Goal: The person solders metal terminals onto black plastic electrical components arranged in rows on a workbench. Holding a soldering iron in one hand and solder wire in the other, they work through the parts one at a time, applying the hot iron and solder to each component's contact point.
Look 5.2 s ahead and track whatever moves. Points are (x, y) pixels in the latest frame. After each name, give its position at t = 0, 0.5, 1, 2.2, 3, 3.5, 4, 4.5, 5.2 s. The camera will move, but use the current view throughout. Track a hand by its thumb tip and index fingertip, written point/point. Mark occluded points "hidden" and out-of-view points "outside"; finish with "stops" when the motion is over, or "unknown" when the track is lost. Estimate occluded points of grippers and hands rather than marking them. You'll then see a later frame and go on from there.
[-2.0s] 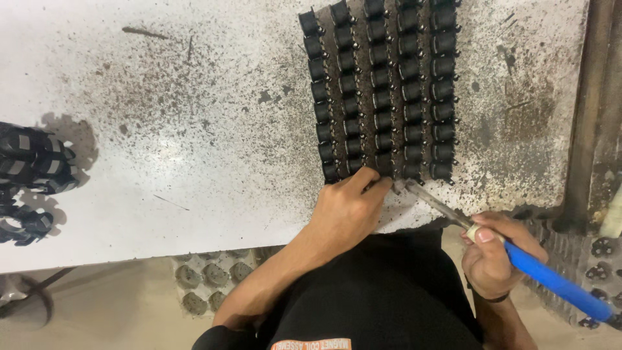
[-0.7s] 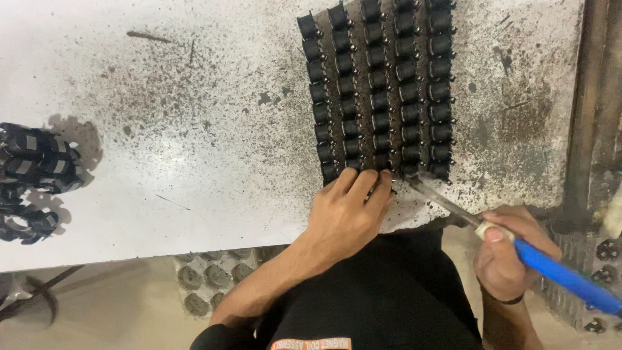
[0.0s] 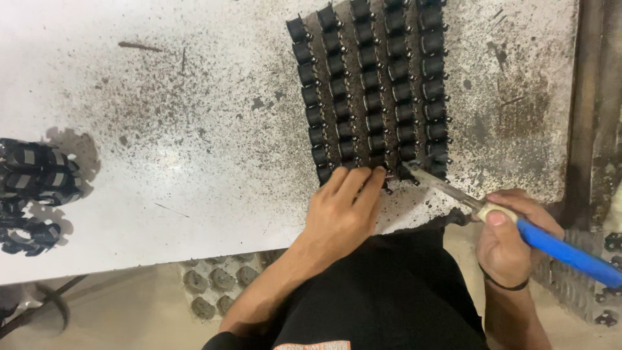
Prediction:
soldering iron with long blue handle: (507, 221) (489, 216) (492, 206) (537, 199) (493, 191) (493, 186) (496, 187) (525, 171) (486, 168)
thin solder wire: (387, 173) (387, 161) (385, 161) (386, 163) (389, 139) (387, 139) (385, 138) (383, 137) (385, 117)
left hand: (371, 195)/(379, 170) (373, 178)/(380, 163) (372, 179)/(380, 160) (366, 183)/(378, 160) (373, 161)/(382, 139) (373, 155)/(381, 139) (368, 153)/(379, 139) (373, 151)/(376, 142) (367, 139)/(378, 121)
right hand: (501, 215)/(498, 204) (472, 206)/(475, 197) (482, 201)/(477, 193) (524, 194)/(519, 182) (478, 183)/(484, 175) (480, 179)/(477, 171) (481, 181)/(484, 174) (517, 168)/(509, 161) (475, 161)/(482, 151)

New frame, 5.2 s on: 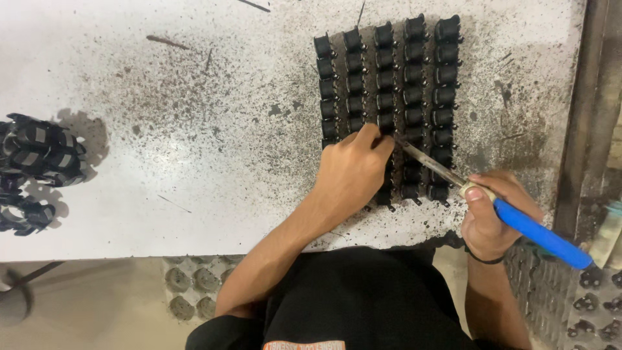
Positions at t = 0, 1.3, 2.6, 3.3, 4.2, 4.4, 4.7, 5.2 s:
soldering iron with long blue handle: (484, 197) (494, 190) (488, 173) (486, 173) (502, 153) (490, 154) stops
thin solder wire: (394, 139) (392, 137) (396, 115) (392, 117) outside (391, 92) (398, 94) (397, 95)
left hand: (375, 157)/(387, 142) (379, 148)/(385, 140) (374, 133)/(391, 120) (376, 131)/(386, 122) (377, 55)/(411, 23) (372, 105)/(392, 83) (376, 108)/(387, 97) (383, 112)/(387, 104)
right hand: (474, 190)/(481, 181) (482, 181)/(482, 175) (477, 160)/(475, 154) (481, 164)/(481, 154) (490, 140)/(492, 129) (477, 140)/(479, 133) (475, 140)/(474, 130) (484, 135)/(480, 127)

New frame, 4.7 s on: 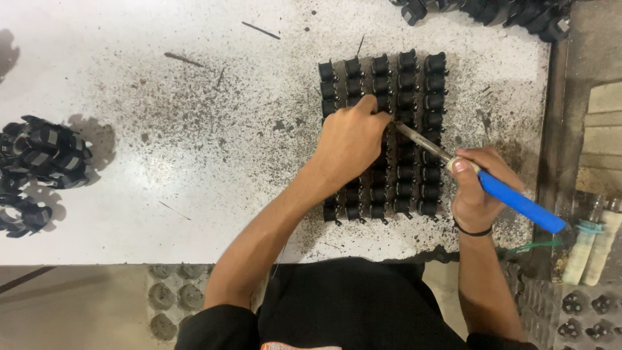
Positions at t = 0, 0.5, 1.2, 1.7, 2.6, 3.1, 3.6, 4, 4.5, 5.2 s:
soldering iron with long blue handle: (472, 173) (474, 172) (473, 171) (498, 161) (476, 147) (482, 147) (477, 147) (513, 132) (475, 131) (477, 122)
thin solder wire: (392, 118) (391, 119) (388, 114) (486, 17) (390, 97) (388, 98) (386, 96) (405, 89) (384, 82) (386, 80)
left hand: (372, 129)/(382, 121) (378, 134)/(381, 126) (376, 126)/(379, 122) (391, 67)/(421, 45) (373, 108)/(383, 103) (379, 112)/(381, 109) (375, 107)/(379, 105) (385, 99)/(398, 85) (367, 92)/(380, 80) (372, 92)/(379, 87)
right hand: (460, 162)/(459, 153) (468, 157)/(464, 150) (462, 159)/(461, 153) (485, 148)/(479, 142) (466, 132)/(464, 124) (472, 127)/(470, 122) (467, 129)/(467, 121) (501, 113)/(497, 109) (458, 112)/(460, 106) (465, 98)/(462, 95)

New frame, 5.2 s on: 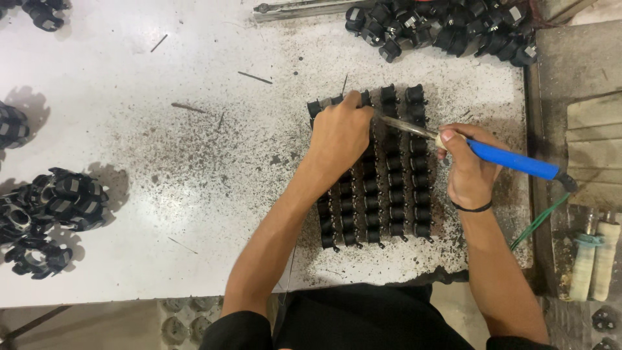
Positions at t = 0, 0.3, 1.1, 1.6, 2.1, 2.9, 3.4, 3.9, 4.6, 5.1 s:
soldering iron with long blue handle: (461, 146) (460, 146) (464, 145) (493, 133) (454, 132) (456, 125) (457, 126) (492, 129) outside outside
soldering iron with cream handle: (605, 253) (605, 253) (605, 253) (605, 253) (605, 253) (605, 253) (605, 253) (605, 253) (605, 253) (611, 295)
thin solder wire: (373, 111) (372, 109) (371, 110) (379, 101) (368, 95) (371, 96) (368, 95) (371, 84) (432, 296) (445, 299)
left hand: (361, 123)/(367, 118) (364, 119)/(367, 116) (362, 119)/(366, 118) (371, 113)/(371, 106) (357, 105)/(367, 95) (362, 102)/(367, 100) (362, 99)/(367, 96) (366, 88)/(366, 87) (423, 293)/(432, 291) (433, 298)/(443, 296)
right hand: (447, 125)/(444, 121) (446, 127)/(443, 121) (446, 122)/(447, 115) (473, 114)/(467, 110) (436, 111)/(438, 101) (439, 97)/(436, 93) (439, 99)/(437, 91) (481, 107)/(478, 96) outside (599, 303)/outside

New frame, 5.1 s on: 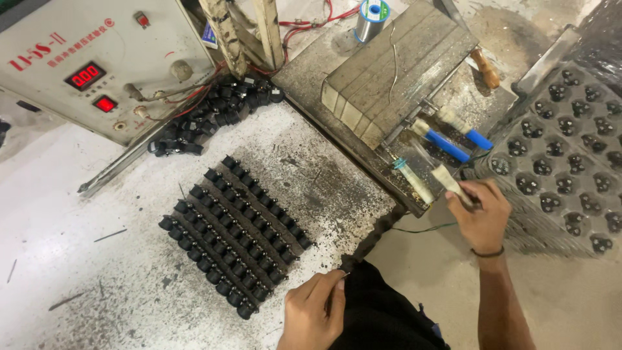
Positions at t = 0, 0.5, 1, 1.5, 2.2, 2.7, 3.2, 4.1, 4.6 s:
soldering iron with cream and blue handle: (455, 122) (455, 122) (477, 142) (323, 217) (266, 144) (264, 152) (258, 150) (267, 152) (265, 150)
soldering iron with cream handle: (445, 179) (443, 173) (413, 168) stops
thin solder wire: (346, 274) (360, 276) (359, 272) (347, 221) (175, 154) (217, 170) stops
left hand: (339, 281)/(342, 274) (355, 282)/(357, 275) (353, 278)/(355, 270) (347, 225)/(349, 217) (175, 172)/(173, 159) (213, 179)/(215, 172) (215, 177)/(218, 172) stops
right hand: (448, 189)/(460, 180) (444, 182)/(456, 172) (472, 148)/(487, 143) (368, 250)/(364, 251) (266, 140)/(259, 131) (270, 155)/(264, 146) (264, 148)/(256, 143) (277, 151)/(268, 145) (272, 150)/(264, 144)

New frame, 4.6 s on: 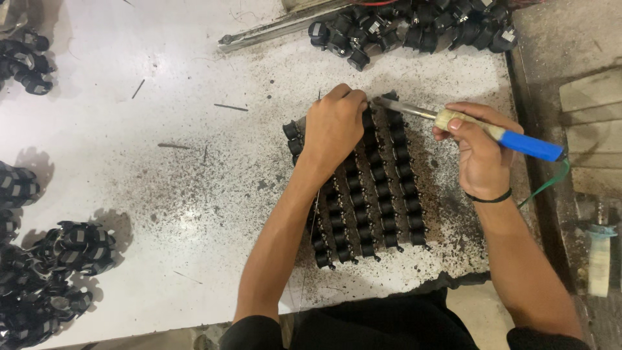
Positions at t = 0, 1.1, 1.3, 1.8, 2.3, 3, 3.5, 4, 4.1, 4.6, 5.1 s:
soldering iron with cream and blue handle: (465, 123) (468, 143) (470, 139) (473, 139) (474, 138) (478, 163) (476, 160) (484, 159) (476, 162) (482, 159) (478, 184)
thin solder wire: (367, 97) (370, 118) (372, 114) (371, 119) (371, 115) (374, 135) (375, 134) (376, 136) (375, 136) (375, 126) (379, 152)
left hand: (362, 105)/(362, 104) (357, 127)/(364, 119) (364, 122)/(369, 121) (362, 130)/(368, 123) (364, 123)/(366, 119) (361, 146)/(369, 134) (365, 144)/(371, 138) (365, 144)/(373, 136) (366, 141)/(373, 135) (370, 133)/(368, 131) (367, 162)/(374, 151)
right hand: (455, 118)/(448, 103) (458, 137)/(454, 124) (463, 134)/(453, 125) (471, 133)/(460, 127) (469, 135)/(458, 127) (474, 162)/(467, 152) (469, 158)/(459, 150) (478, 157)/(469, 149) (476, 156)/(467, 149) (482, 154)/(470, 147) (474, 184)/(466, 172)

